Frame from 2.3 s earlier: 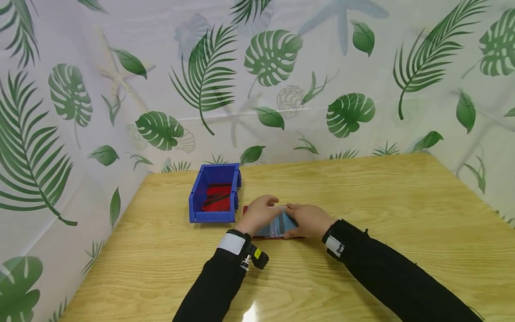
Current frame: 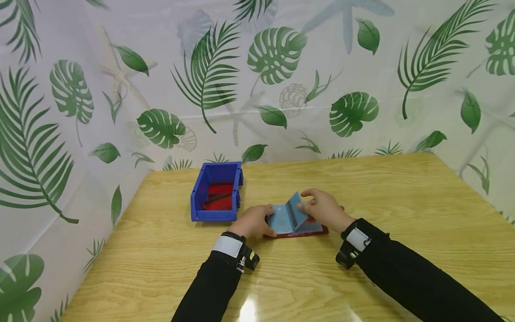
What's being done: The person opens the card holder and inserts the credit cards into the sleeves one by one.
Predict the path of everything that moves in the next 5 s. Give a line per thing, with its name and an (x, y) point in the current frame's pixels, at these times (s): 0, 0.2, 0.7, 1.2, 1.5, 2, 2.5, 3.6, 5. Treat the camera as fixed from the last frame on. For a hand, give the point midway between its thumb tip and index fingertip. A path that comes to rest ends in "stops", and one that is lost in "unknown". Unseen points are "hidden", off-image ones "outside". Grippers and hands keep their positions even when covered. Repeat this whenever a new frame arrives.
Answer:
left hand: (284, 216) (284, 215) (287, 213) (283, 214) (281, 214) (283, 214) (260, 181) (239, 195) (231, 178)
right hand: (304, 197) (299, 197) (292, 199) (288, 219) (289, 221) stops

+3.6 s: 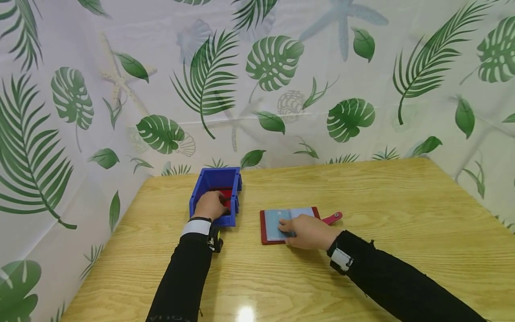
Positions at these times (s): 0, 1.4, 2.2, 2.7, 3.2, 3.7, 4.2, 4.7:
red VIP card: hidden (220, 182) (269, 210) (277, 222) (280, 223) (298, 218) (304, 216) (302, 217)
left hand: (237, 200) (230, 182) (271, 200) (276, 215) (282, 217) (291, 220) stops
right hand: (288, 229) (288, 228) (287, 229) (286, 222) (287, 216) (300, 209) (308, 207) (308, 208)

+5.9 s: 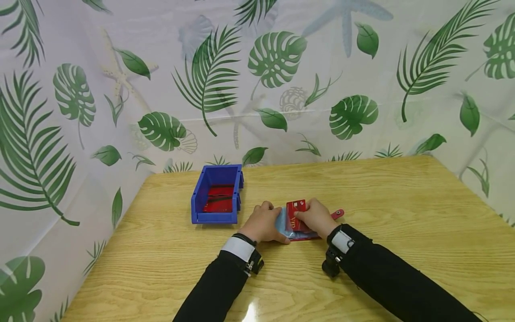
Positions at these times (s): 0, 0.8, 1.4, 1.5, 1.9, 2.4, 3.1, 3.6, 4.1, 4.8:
red VIP card: (298, 216) (291, 220) (289, 221) (289, 221) (286, 222) (283, 222) stops
left hand: (292, 218) (292, 218) (286, 217) (286, 217) (286, 218) (286, 218) (286, 218) (287, 218) (286, 218) (273, 187)
right hand: (304, 209) (300, 214) (302, 210) (303, 209) (300, 211) (297, 211) (293, 211) (295, 216) (294, 223) (294, 224)

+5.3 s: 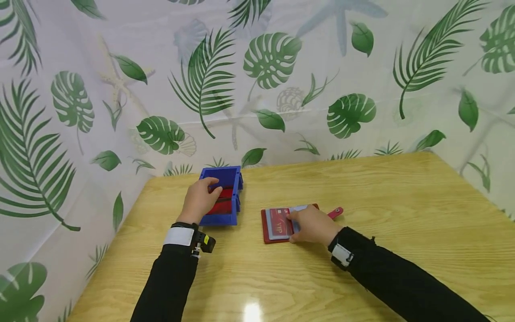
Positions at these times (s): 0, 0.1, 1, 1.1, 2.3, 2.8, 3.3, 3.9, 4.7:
red VIP card: hidden hidden hidden hidden hidden (215, 180) (236, 172) (274, 207) (274, 216)
left hand: (232, 182) (231, 185) (237, 204) (237, 204) (236, 198) (225, 181) (245, 170) (278, 193) (278, 203)

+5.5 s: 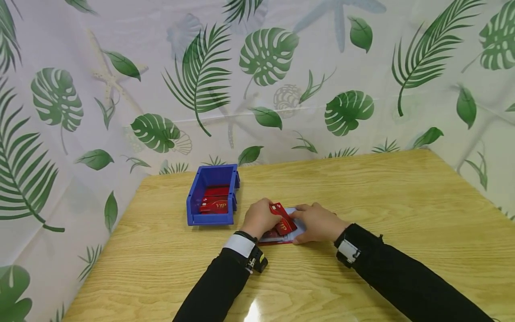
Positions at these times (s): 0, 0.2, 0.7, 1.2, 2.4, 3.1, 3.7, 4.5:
red VIP card: (282, 219) (284, 220) (281, 219) (271, 214) (271, 216) stops
left hand: (283, 207) (286, 208) (284, 205) (275, 201) (275, 204) (273, 203) (273, 204) (276, 206)

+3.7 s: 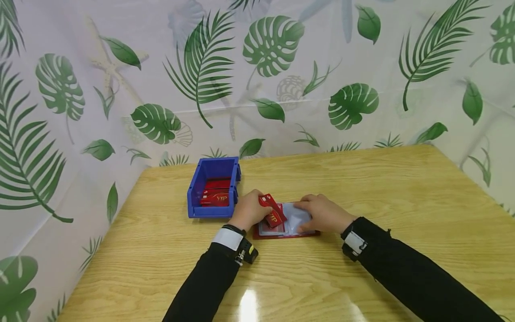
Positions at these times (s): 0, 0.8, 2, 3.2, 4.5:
red VIP card: (272, 210) (274, 212) (288, 219) (292, 218) (292, 207)
left hand: (275, 198) (278, 200) (292, 206) (299, 201) (313, 201)

